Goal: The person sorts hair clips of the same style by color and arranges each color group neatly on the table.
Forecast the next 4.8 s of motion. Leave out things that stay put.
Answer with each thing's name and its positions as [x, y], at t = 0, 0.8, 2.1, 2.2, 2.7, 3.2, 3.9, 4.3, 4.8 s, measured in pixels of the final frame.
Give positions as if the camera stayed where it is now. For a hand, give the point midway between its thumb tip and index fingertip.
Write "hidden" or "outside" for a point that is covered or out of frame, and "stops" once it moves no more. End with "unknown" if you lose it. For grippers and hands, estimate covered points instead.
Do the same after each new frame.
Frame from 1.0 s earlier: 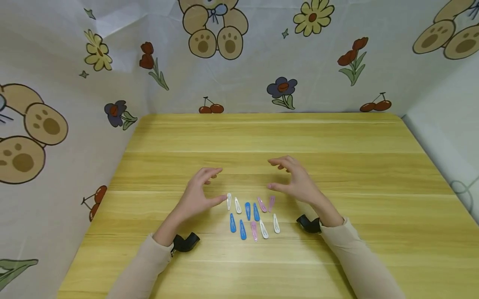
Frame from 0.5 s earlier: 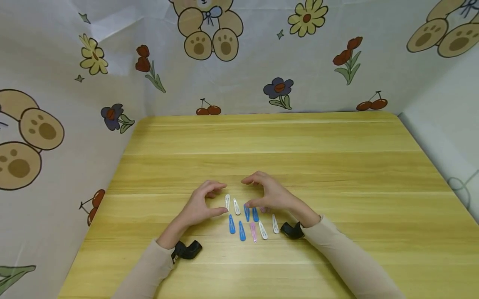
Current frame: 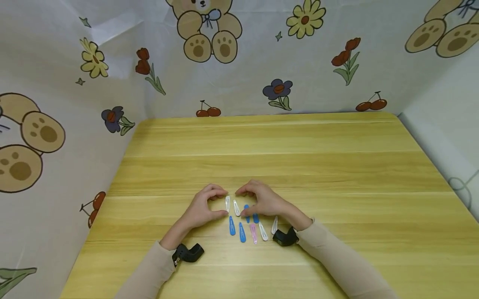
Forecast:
white snap hair clip: [228, 203] [227, 204] [235, 152] stops
white snap hair clip: [237, 208] [236, 208] [248, 150] [246, 151] [243, 154] stops
left hand: [231, 204] [232, 206] [239, 153] stops
right hand: [240, 205] [238, 209] [250, 151] [249, 152] [245, 155] [244, 156] [255, 151] [276, 184] [281, 220]

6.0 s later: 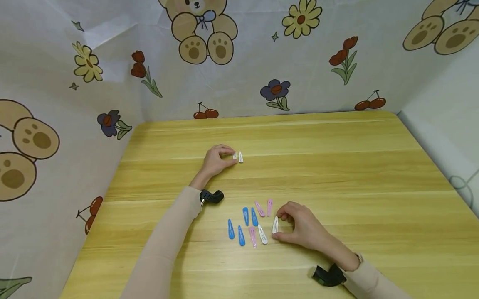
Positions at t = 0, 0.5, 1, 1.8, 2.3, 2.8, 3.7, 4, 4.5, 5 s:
white snap hair clip: [275, 225] [274, 193] [256, 151] [246, 154] stops
right hand: [278, 229] [277, 196] [260, 154] [249, 155] [248, 157] [250, 155] [267, 179] [270, 202] [267, 228] [263, 236]

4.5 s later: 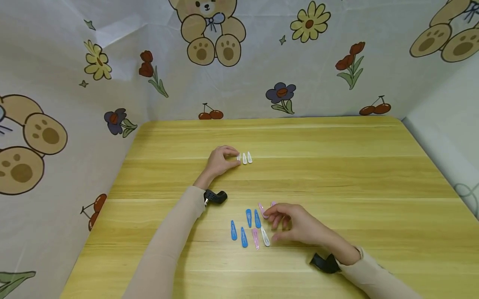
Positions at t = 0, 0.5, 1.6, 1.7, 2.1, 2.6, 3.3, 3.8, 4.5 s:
white snap hair clip: [266, 238] [266, 238] [266, 238] [266, 238] [269, 229] [268, 169] [258, 152] [255, 156] [255, 158]
right hand: [271, 230] [267, 238] [268, 240] [268, 240] [271, 231] [270, 171] [261, 153] [258, 157] [257, 159]

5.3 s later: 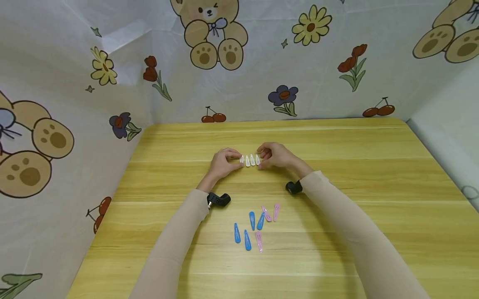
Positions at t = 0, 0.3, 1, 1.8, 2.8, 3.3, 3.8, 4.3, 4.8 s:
blue snap hair clip: [237, 233] [237, 233] [237, 233] [237, 233] [237, 233] [237, 232] [236, 189] [240, 176] [241, 177]
blue snap hair clip: [247, 240] [247, 240] [247, 240] [247, 240] [247, 240] [247, 235] [255, 189] [251, 176] [248, 176]
left hand: [246, 160] [246, 160] [237, 174] [240, 229] [242, 235] [242, 232] [240, 188] [245, 176] [245, 177]
right hand: [261, 160] [267, 159] [271, 189] [251, 237] [249, 244] [249, 238] [256, 191] [253, 178] [250, 177]

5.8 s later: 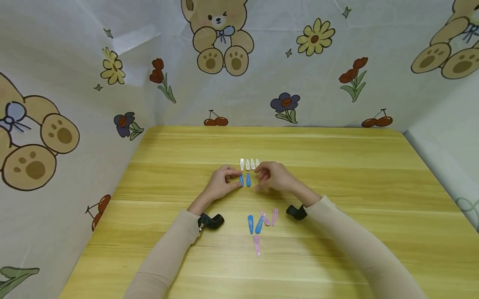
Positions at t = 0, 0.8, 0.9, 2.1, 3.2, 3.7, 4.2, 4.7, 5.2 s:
blue snap hair clip: [251, 223] [251, 223] [251, 223] [250, 225] [254, 204] [258, 180] [257, 173] [255, 178] [256, 180]
right hand: [259, 181] [257, 219] [255, 220] [250, 229] [255, 206] [259, 181] [258, 175] [256, 180] [256, 181]

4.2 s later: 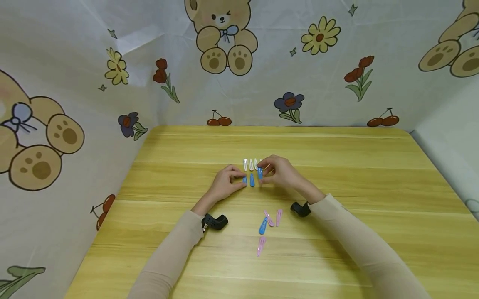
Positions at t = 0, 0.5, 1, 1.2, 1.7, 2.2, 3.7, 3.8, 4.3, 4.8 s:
blue snap hair clip: [263, 226] [263, 226] [263, 226] [263, 226] [263, 226] [263, 226] [263, 226] [263, 226] [263, 226] [264, 215]
right hand: [262, 175] [260, 180] [260, 182] [260, 182] [260, 182] [272, 194] [266, 229] [266, 229] [266, 228] [267, 217]

